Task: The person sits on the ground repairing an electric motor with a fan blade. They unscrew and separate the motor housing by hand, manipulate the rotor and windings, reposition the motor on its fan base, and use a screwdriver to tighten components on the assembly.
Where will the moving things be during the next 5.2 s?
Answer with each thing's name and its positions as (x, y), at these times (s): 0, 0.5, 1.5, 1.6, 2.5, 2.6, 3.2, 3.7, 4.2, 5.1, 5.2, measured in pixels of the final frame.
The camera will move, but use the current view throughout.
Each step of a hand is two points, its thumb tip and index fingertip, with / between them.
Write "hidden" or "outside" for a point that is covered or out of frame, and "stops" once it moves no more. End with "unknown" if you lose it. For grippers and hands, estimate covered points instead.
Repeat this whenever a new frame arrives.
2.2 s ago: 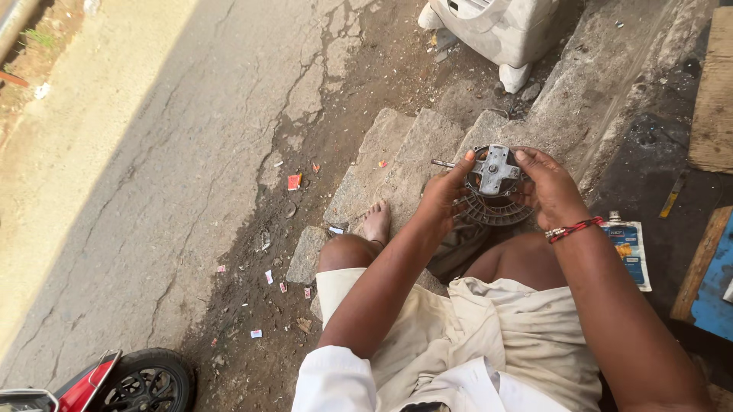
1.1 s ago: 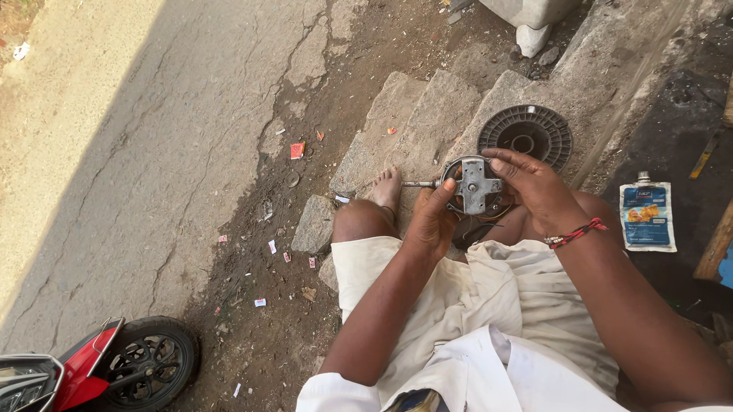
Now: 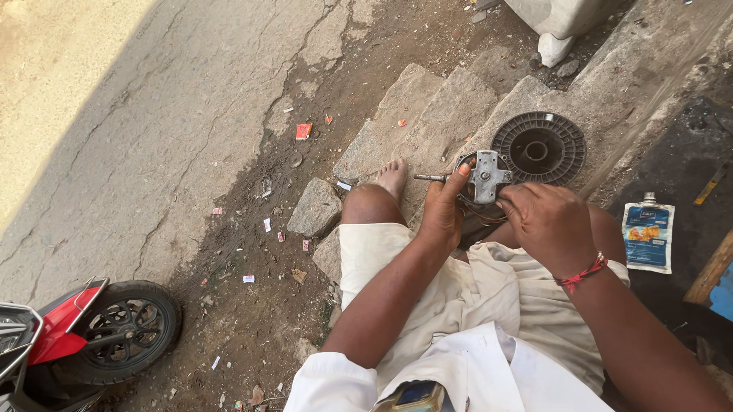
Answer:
small metal electric motor: (483, 179) (485, 176) (482, 178) (481, 180) (485, 185) (485, 185) (485, 192) (495, 195) (534, 236) (544, 259) (547, 257)
thin metal rod tool: hidden hidden (512, 191) (523, 186) (556, 203) (565, 205) (538, 218) (538, 240) hidden hidden hidden
left hand: (463, 169)/(473, 166) (467, 164)/(470, 164) (464, 165)/(468, 167) (462, 165)/(471, 169) (454, 171)/(474, 168) (453, 172)/(474, 168) (454, 180)/(472, 175) (480, 191)/(470, 163) (534, 279)/(537, 205) (521, 291)/(550, 287) (516, 285)/(544, 276)
right hand: (501, 205)/(503, 194) (503, 204)/(504, 191) (520, 199)/(521, 186) (538, 192)/(542, 179) (581, 200)/(574, 190) (591, 200)/(583, 191) (548, 216)/(538, 209) (550, 212)/(515, 229) (584, 219)/(528, 250) (581, 263)/(527, 239) (588, 263)/(532, 236)

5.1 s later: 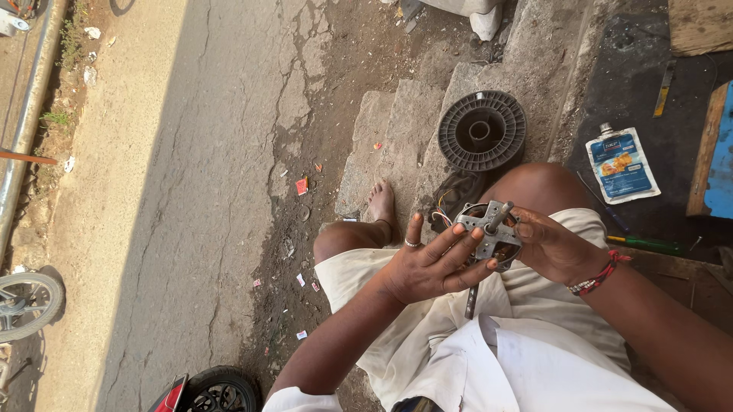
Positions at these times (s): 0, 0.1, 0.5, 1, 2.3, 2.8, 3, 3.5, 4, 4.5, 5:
small metal electric motor: (490, 232) (493, 229) (494, 216) (469, 214) (441, 224) (443, 237) (443, 241) (446, 243) (442, 236) (452, 225) (459, 214)
left hand: (483, 270)/(494, 258) (477, 265)/(482, 250) (434, 225)/(441, 204) (447, 210)/(457, 198) (399, 229)/(431, 211) (406, 248)/(438, 211) (408, 256)/(445, 206) (407, 248)/(441, 225) (402, 234)/(443, 219) (414, 216)/(453, 206) (427, 204)/(460, 203)
right hand: (522, 224)/(480, 217) (529, 222)/(485, 212) (532, 211)/(490, 198) (487, 205)/(463, 201) (479, 213)/(459, 198) (472, 248)/(462, 208) (465, 259)/(460, 212) (463, 266)/(463, 213) (462, 257)/(466, 213) (482, 228)/(472, 204) (489, 209)/(476, 198)

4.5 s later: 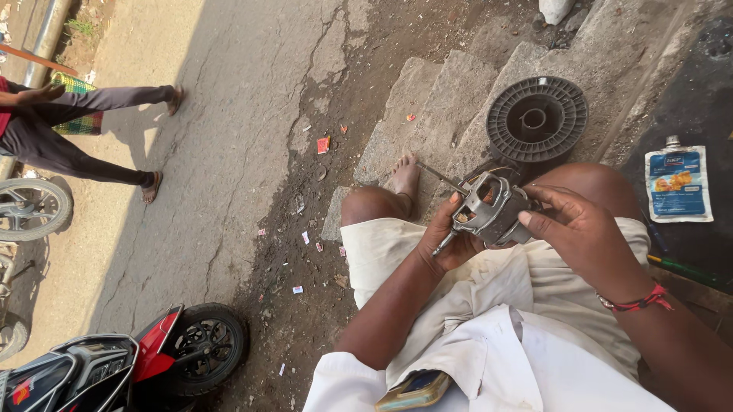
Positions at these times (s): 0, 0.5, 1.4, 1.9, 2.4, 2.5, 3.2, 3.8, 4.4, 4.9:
small metal electric motor: (494, 211) (500, 201) (502, 203) (494, 197) (488, 195) (485, 194) (482, 193) (486, 192) (494, 199) (500, 196)
left hand: (455, 194)/(496, 192) (470, 184)/(503, 190) (468, 182)/(503, 191) (459, 178)/(502, 184) (449, 175)/(504, 187) (445, 175)/(503, 185) (440, 174)/(498, 183) (448, 184)/(487, 180) (484, 204)/(481, 175) (475, 193)/(483, 173)
right hand: (528, 219)/(521, 193) (534, 202)/(520, 188) (525, 196)/(512, 195) (526, 191)/(512, 186) (513, 191)/(503, 187) (513, 190)/(509, 181) (507, 188)/(502, 176) (524, 185)/(510, 173) (518, 202)/(503, 186) (523, 198)/(508, 182)

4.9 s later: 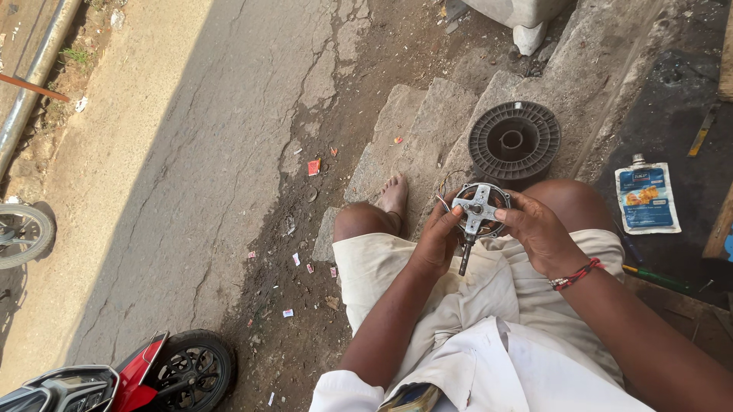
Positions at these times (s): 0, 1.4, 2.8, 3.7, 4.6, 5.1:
small metal electric motor: (481, 211) (421, 193) (420, 189) (442, 212) (444, 217) (447, 207)
thin metal rod tool: hidden (477, 192) (451, 206) (432, 184) (437, 189) hidden
left hand: (458, 208)/(465, 189) (384, 189)/(434, 169) (388, 184)/(430, 174) (459, 196)/(492, 198) (470, 202)/(492, 209) (469, 200)/(495, 195)
right hand: (502, 212)/(488, 197) (484, 203)/(471, 184) (466, 214)/(460, 205) (469, 194)/(459, 185) (470, 205)/(460, 189) (489, 266)/(483, 239)

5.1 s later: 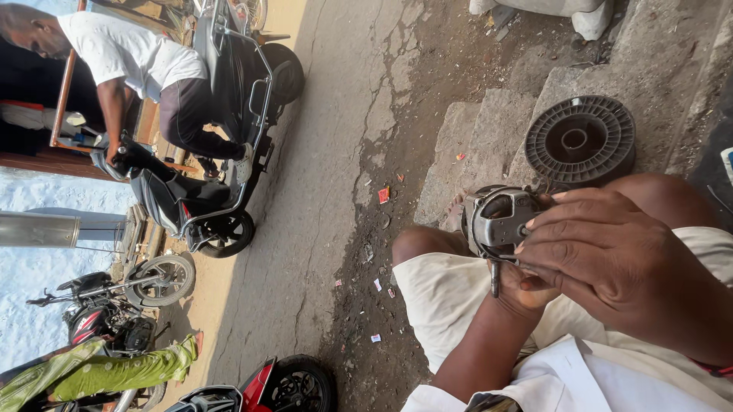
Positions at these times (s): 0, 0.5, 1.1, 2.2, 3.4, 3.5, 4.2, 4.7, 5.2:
small metal electric motor: (504, 222) (503, 221) (501, 217) (508, 206) (496, 199) (493, 202) (495, 209) stops
thin metal rod tool: hidden hidden hidden (529, 240) (554, 208) (543, 214) (509, 227) (507, 223) (512, 229)
left hand: (527, 212)/(555, 204) (546, 223)/(571, 213) (509, 207)/(545, 202) (499, 200)/(532, 200) (458, 203)/(497, 187) (460, 205)/(494, 191) (475, 207)/(476, 196) (485, 207)/(480, 197) (486, 205)/(482, 198)
right hand: (539, 282)/(525, 255) (521, 280)/(509, 260) (533, 274)/(519, 255) (551, 247)/(547, 234) (576, 214)/(564, 204) (564, 219)/(552, 209) (521, 227)/(522, 216) (513, 229)/(514, 218) (519, 229)/(525, 217)

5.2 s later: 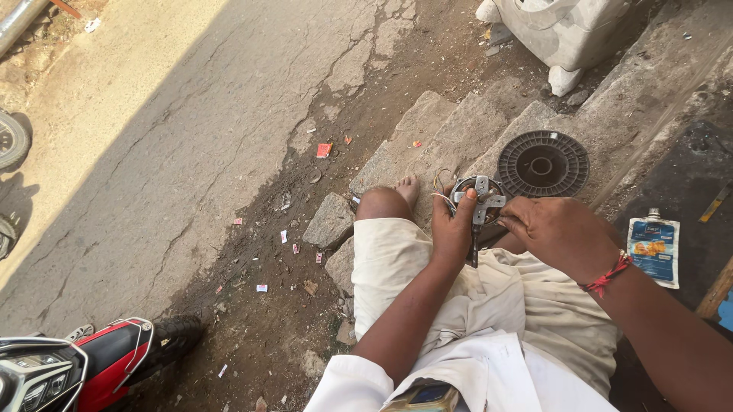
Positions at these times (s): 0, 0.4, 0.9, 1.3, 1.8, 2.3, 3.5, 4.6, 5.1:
small metal electric motor: (478, 201) (477, 200) (472, 197) (483, 201) (496, 198) (536, 180) (551, 148) (544, 152) (545, 157)
thin metal rod tool: (494, 222) (506, 214) (522, 203) hidden hidden hidden hidden hidden hidden
left hand: (470, 193)/(461, 185) (470, 191)/(460, 188) (457, 187)/(461, 187) (463, 189)/(483, 192) (484, 189)/(484, 175) (530, 208)/(527, 147) (489, 117)/(500, 133) (533, 138)/(519, 141) (536, 147)/(515, 143)
right hand: (502, 224)/(509, 215) (493, 224)/(506, 216) (541, 193)/(534, 191) (558, 194)/(548, 197) (524, 213)/(507, 204) (549, 223)/(532, 166) (551, 183)/(578, 123) (562, 169)/(560, 140) (565, 170)/(556, 148)

